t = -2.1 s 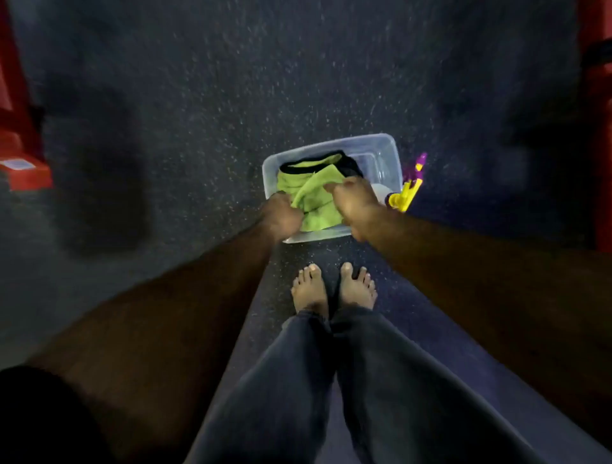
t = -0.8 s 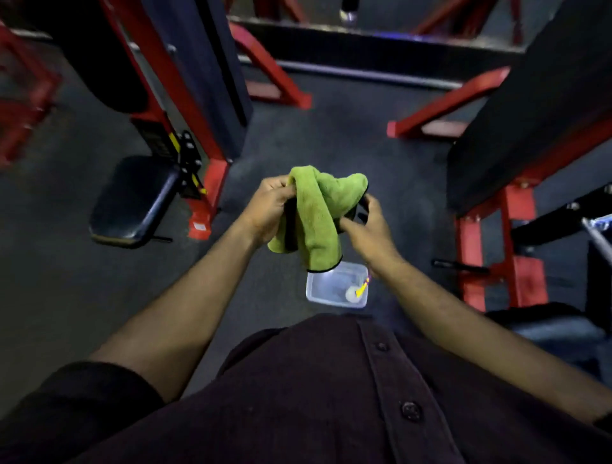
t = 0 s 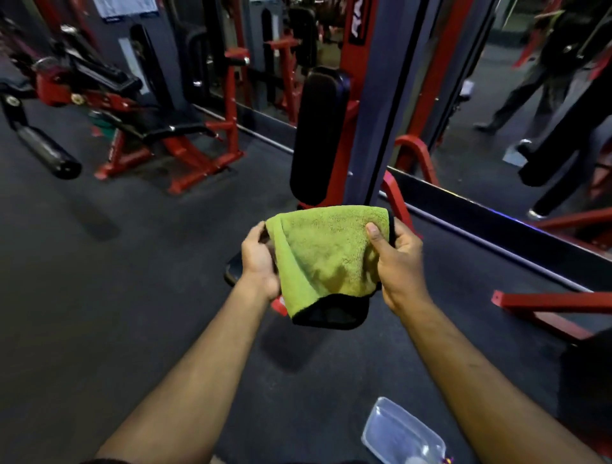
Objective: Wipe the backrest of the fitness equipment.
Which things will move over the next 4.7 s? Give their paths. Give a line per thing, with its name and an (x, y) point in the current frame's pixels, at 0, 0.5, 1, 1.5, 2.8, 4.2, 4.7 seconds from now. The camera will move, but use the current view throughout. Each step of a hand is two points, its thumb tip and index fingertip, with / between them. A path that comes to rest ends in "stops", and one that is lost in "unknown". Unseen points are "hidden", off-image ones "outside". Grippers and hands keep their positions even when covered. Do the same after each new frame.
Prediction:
green towel with black trim: (328, 261) (247, 195) (262, 148) (263, 119) (304, 98) (308, 115) (313, 102)
left hand: (271, 215)/(301, 227) (231, 183)/(252, 167) (263, 129)/(270, 135) (262, 112)/(272, 118) (335, 62)/(340, 65) (310, 97)/(321, 72) (301, 121)/(309, 80)
right hand: (361, 223)/(357, 218) (277, 172)/(290, 177) (254, 142)/(260, 137) (261, 108)/(275, 117) (304, 98)/(318, 91) (306, 110)/(324, 110) (306, 113)/(322, 93)

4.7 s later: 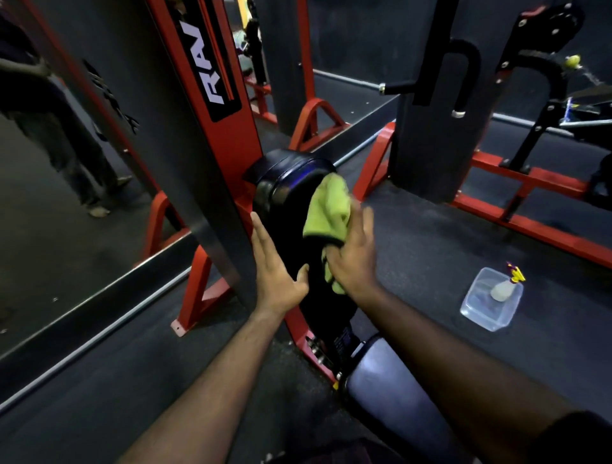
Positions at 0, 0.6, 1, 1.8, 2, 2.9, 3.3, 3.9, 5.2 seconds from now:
green towel with black trim: (330, 222) (325, 211) (348, 246) (326, 297) (343, 270) (349, 276) (353, 283) (330, 295) (344, 319)
left hand: (309, 268)/(254, 215) (308, 283)/(293, 272) (312, 300)/(301, 291) (299, 320)/(304, 307) (303, 318)/(302, 302) (309, 313)/(310, 313) (315, 307)/(312, 315) (312, 313)/(309, 313) (312, 331)/(319, 330)
right hand: (332, 245)/(342, 195) (322, 235)/(345, 183) (343, 256)/(373, 226) (323, 313)/(350, 273) (339, 274)/(370, 254) (337, 287)/(368, 264) (341, 294)/(370, 270) (330, 320)/(351, 281) (339, 324)/(361, 307)

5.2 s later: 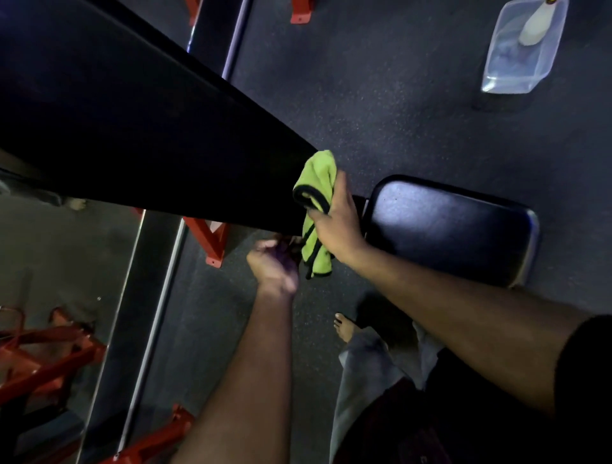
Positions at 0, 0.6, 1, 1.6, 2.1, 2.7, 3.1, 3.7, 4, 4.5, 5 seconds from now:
green towel with black trim: (317, 203) (272, 193) (358, 187) (341, 182) (314, 136) (271, 98) (222, 57) outside outside outside outside
left hand: (280, 241)/(286, 237) (277, 241)/(288, 228) (272, 225)/(258, 218) (273, 208)/(254, 211) (273, 207)/(253, 212) (274, 209)/(256, 218) (271, 212)/(260, 219) (79, 176)/(94, 176) (84, 178)/(110, 181) (144, 206)/(116, 178) outside
right hand: (312, 213)/(332, 175) (265, 184)/(283, 151) (352, 177)/(357, 165) (339, 177)/(335, 159) (297, 132)/(290, 118) (270, 107)/(237, 74) (232, 76)/(175, 12) outside outside outside (6, 235)/outside

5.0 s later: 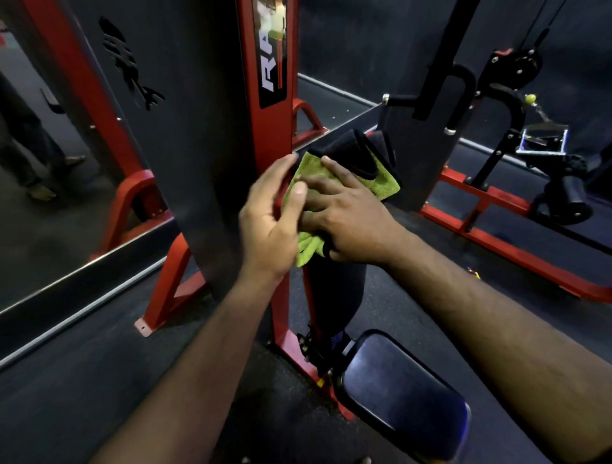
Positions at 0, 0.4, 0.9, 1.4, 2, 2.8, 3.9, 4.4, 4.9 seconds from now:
green towel with black trim: (339, 187) (344, 188) (330, 224) (332, 271) (319, 317) (325, 334) (374, 322) (387, 339) (374, 351)
left hand: (300, 183)/(297, 158) (383, 195)/(336, 162) (346, 239)/(297, 223) (348, 277)/(298, 264) (333, 316)/(306, 315) (331, 335)/(320, 309) (335, 309)/(319, 297) (382, 327)/(351, 313) (355, 358)/(352, 336)
right hand: (322, 235)/(297, 223) (383, 236)/(375, 221) (370, 251)/(370, 221) (352, 291)/(351, 285) (347, 324)/(346, 320) (347, 326)/(317, 322) (386, 320)/(373, 318) (412, 321)/(377, 329) (384, 347)/(377, 324)

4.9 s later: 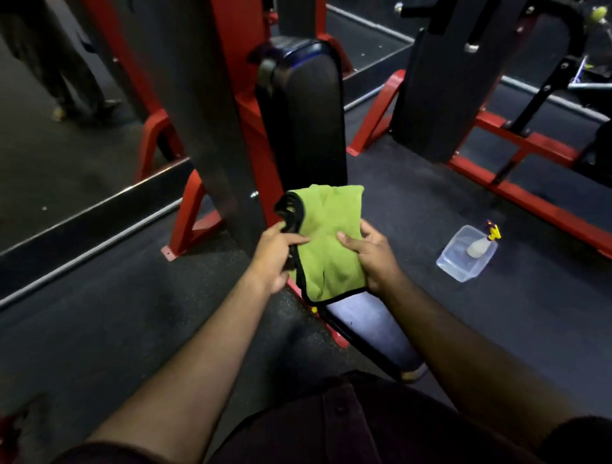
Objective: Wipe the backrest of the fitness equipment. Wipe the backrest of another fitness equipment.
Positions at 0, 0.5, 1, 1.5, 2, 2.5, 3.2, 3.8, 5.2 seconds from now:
green towel with black trim: (325, 242) (183, 321) outside outside hidden hidden outside outside outside
left hand: (303, 243)/(304, 225) (126, 332)/(132, 316) outside unknown
right hand: (335, 240)/(335, 222) (221, 303)/(213, 278) outside outside unknown

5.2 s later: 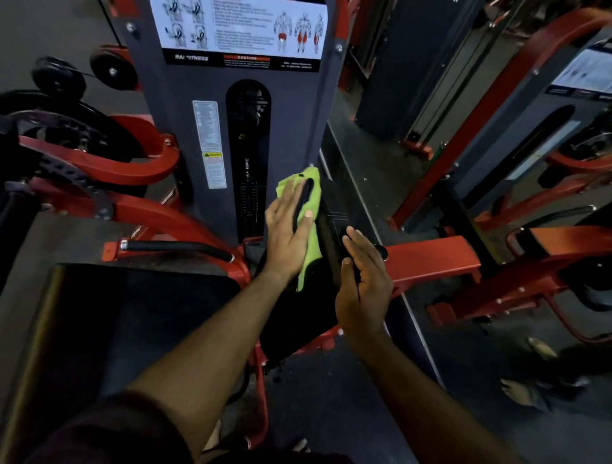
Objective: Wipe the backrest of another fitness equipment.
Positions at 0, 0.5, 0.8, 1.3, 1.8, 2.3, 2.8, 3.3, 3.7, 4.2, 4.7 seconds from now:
green towel with black trim: (301, 215) (303, 212) (308, 260) (301, 246) (296, 245) (293, 271) (277, 247) (279, 255) (277, 245) (279, 234) (281, 251)
left hand: (308, 213)/(301, 185) (312, 203)/(298, 174) (321, 253)/(302, 219) (319, 248)/(305, 215) (313, 235)/(300, 205) (319, 276)/(309, 239) (292, 240)/(283, 220) (291, 247)/(278, 224) (282, 240)/(274, 217) (284, 233)/(278, 209) (293, 248)/(283, 219)
right hand: (350, 256)/(346, 236) (350, 260)/(345, 238) (350, 261)/(346, 238) (353, 260)/(348, 238) (341, 254)/(345, 234) (340, 253)/(344, 234) (341, 254)/(345, 234) (339, 255)/(342, 233) (339, 254)/(343, 233) (334, 252)/(343, 232) (326, 250)/(345, 230)

